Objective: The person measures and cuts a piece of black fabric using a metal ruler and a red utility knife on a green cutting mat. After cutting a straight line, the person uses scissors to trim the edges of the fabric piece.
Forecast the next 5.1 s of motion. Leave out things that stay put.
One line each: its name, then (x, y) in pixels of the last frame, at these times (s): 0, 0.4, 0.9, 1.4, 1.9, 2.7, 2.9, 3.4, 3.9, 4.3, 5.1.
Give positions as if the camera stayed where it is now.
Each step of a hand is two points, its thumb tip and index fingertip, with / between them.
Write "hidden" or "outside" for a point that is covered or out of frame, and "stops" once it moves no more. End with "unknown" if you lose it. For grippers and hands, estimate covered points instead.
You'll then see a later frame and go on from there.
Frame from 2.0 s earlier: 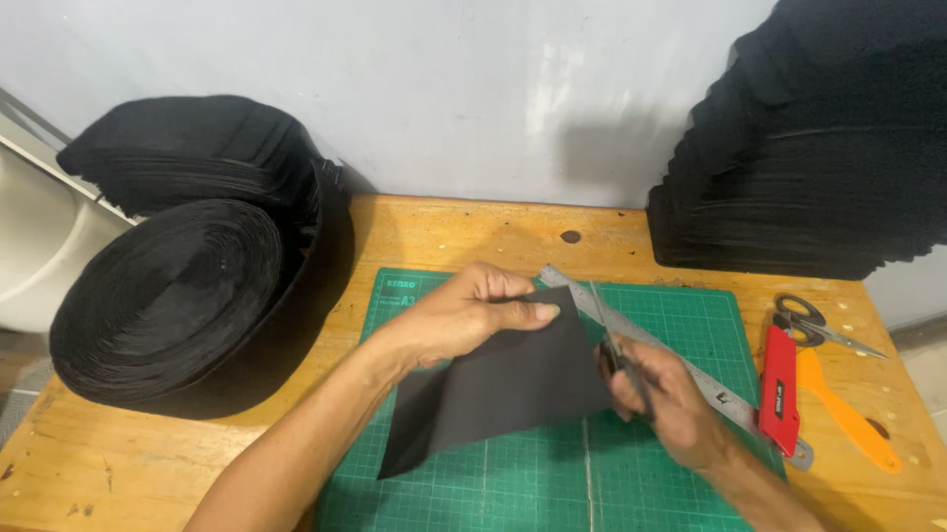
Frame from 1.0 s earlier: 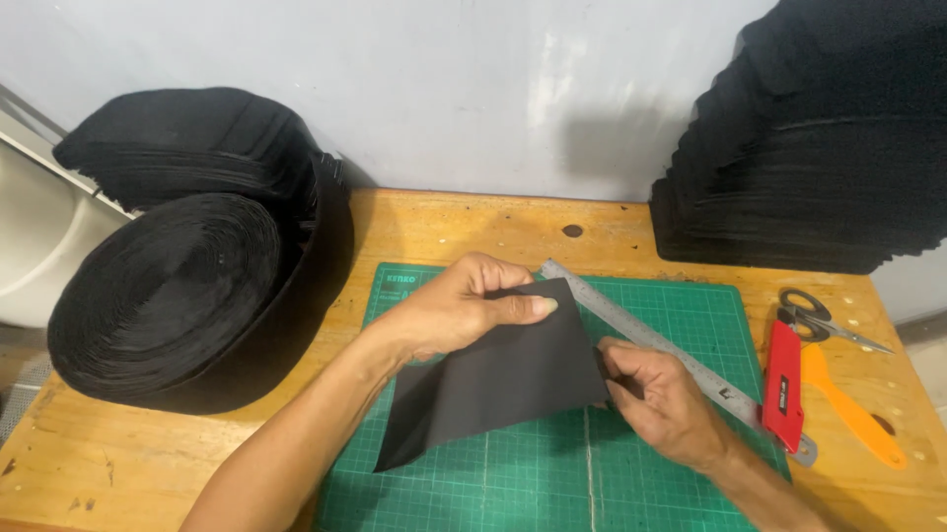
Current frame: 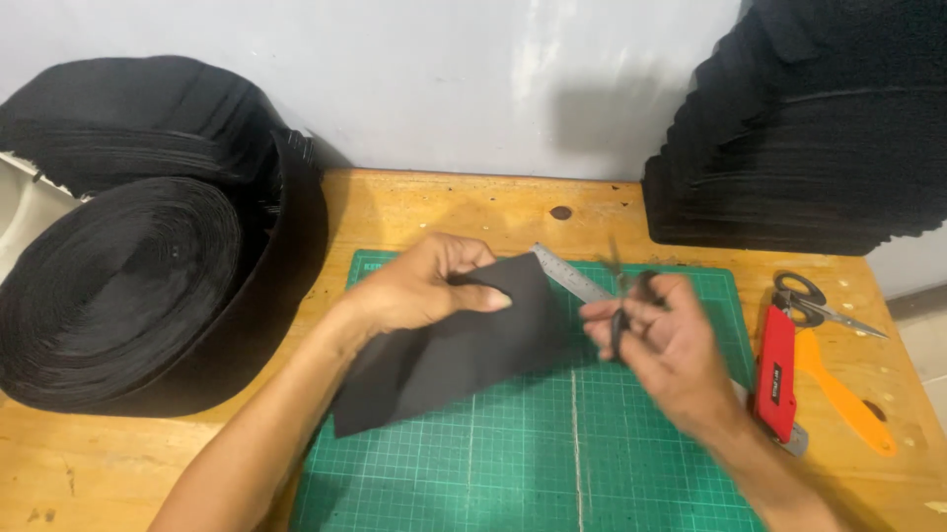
black rectangular fabric piece: (451, 349) (496, 342) (518, 281) (514, 317) (464, 255) (465, 256) (466, 258) (468, 260) (476, 263) (485, 313) (487, 328)
black-handled scissors: (623, 299) (673, 269) (625, 298) (625, 294) (603, 328) (587, 348) (587, 348) (594, 346) (591, 345) (593, 345) (598, 342)
left hand: (505, 301)/(498, 296) (514, 314)/(511, 302) (504, 257)/(432, 200) (566, 337)/(529, 331) (511, 276)/(506, 237) (512, 267)/(507, 217) (514, 267)/(512, 206) (516, 268)/(514, 209) (524, 279)/(520, 224) (529, 288)/(530, 235) (537, 295)/(530, 284)
right hand: (608, 331)/(624, 295) (635, 296)/(672, 275) (601, 331)/(636, 293) (598, 332)/(633, 294) (601, 358)/(589, 366) (584, 379)/(591, 399) (581, 376)/(590, 396) (589, 372)/(587, 388) (588, 372)/(581, 387) (586, 377)/(586, 384) (592, 368)/(589, 378)

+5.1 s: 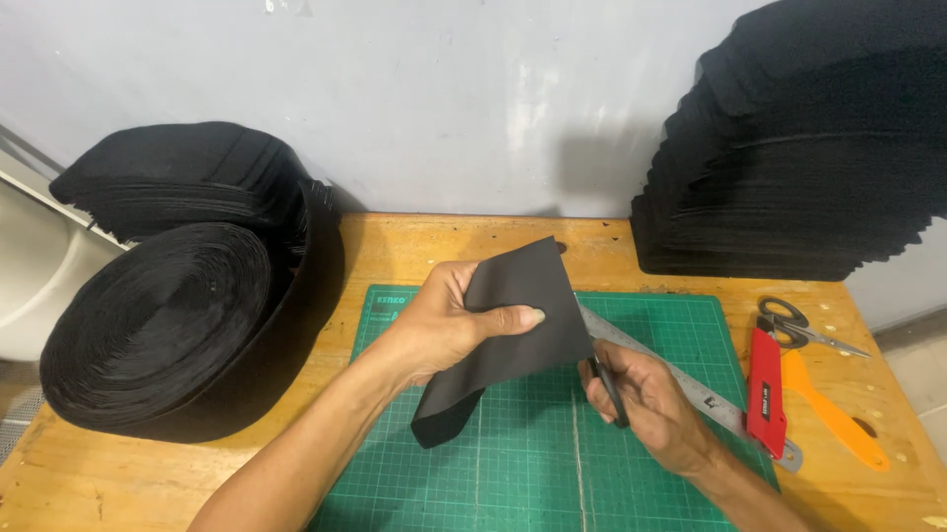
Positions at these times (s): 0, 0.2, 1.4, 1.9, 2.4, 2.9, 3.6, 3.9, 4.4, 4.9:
black rectangular fabric piece: (494, 347) (496, 356) (510, 377) (510, 381) (513, 380) (504, 354) (509, 343) (534, 378) (483, 336) (513, 322)
black-handled scissors: (596, 362) (599, 365) (606, 361) (607, 361) (648, 314) (640, 317) (609, 346) (644, 328) (615, 328) (636, 315)
left hand: (538, 317)/(532, 307) (541, 328)/(535, 313) (557, 352)/(546, 337) (558, 356)/(553, 342) (564, 353)/(555, 339) (548, 319)/(531, 308) (545, 307)/(515, 305) (567, 312)/(542, 309) (476, 311)/(462, 270) (492, 348)/(494, 278)
right hand: (592, 386)/(590, 396) (590, 381)/(591, 400) (596, 370)/(600, 394) (600, 374)/(598, 396) (643, 339)/(598, 350) (628, 349)/(608, 349) (597, 370)/(592, 386) (607, 366)/(613, 331) (626, 367)/(635, 311) (620, 348)/(656, 316)

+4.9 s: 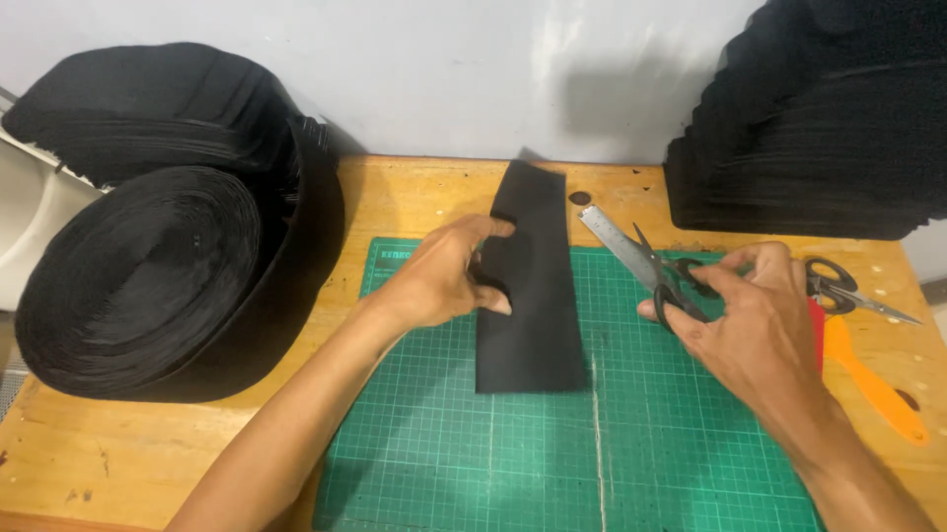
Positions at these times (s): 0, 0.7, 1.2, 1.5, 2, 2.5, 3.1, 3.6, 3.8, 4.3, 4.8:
black rectangular fabric piece: (531, 281) (529, 279) (496, 320) (496, 300) (538, 289) (538, 293) (537, 293) (551, 295) (556, 308) (572, 303) (575, 303)
black-handled scissors: (669, 276) (706, 287) (702, 297) (698, 287) (698, 287) (685, 291) (730, 269) stops
metal ruler: (688, 313) (688, 313) (688, 313) (688, 313) (688, 313) (688, 313) (688, 313) (688, 313) (688, 313) (688, 313) (709, 333)
left hand: (507, 309)/(511, 231) (479, 266)/(503, 231) (464, 281)/(519, 277) (549, 327)/(551, 337) (538, 321)/(504, 239) (508, 319)/(484, 193) (524, 326)/(483, 199) (519, 280)/(525, 245) (529, 310)/(519, 262) (541, 297)/(542, 268) (539, 308)/(512, 258)
right hand: (646, 311)/(689, 276) (691, 316)/(721, 310) (686, 304)/(691, 299) (618, 339)/(615, 304) (588, 370)/(613, 379) (675, 336)/(704, 314) (722, 295)/(732, 283) (589, 353)/(597, 337) (566, 371)/(571, 335) (609, 352)/(604, 335) (685, 327)/(694, 311)

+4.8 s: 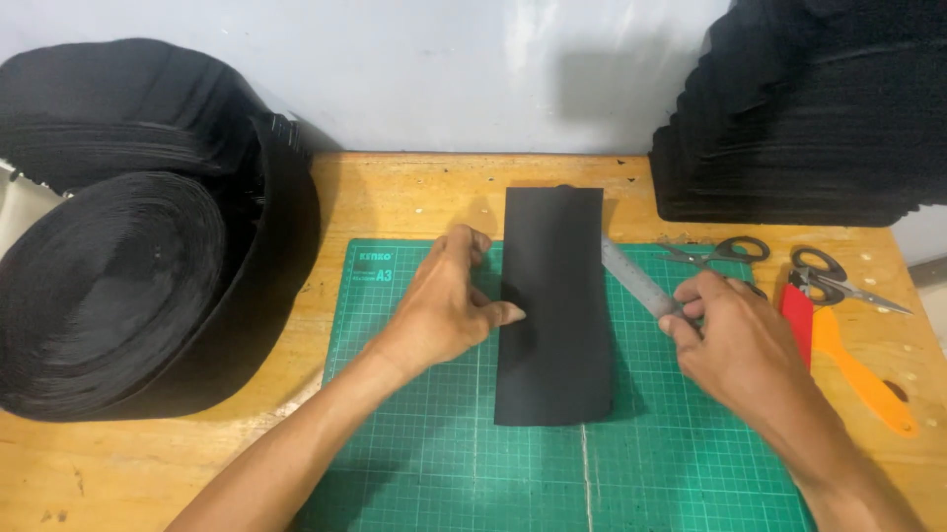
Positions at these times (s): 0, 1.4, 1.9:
metal ruler: (692, 330) (703, 345) (703, 363)
left hand: (517, 310)/(489, 259) (566, 358)/(526, 277) (522, 321)/(512, 296)

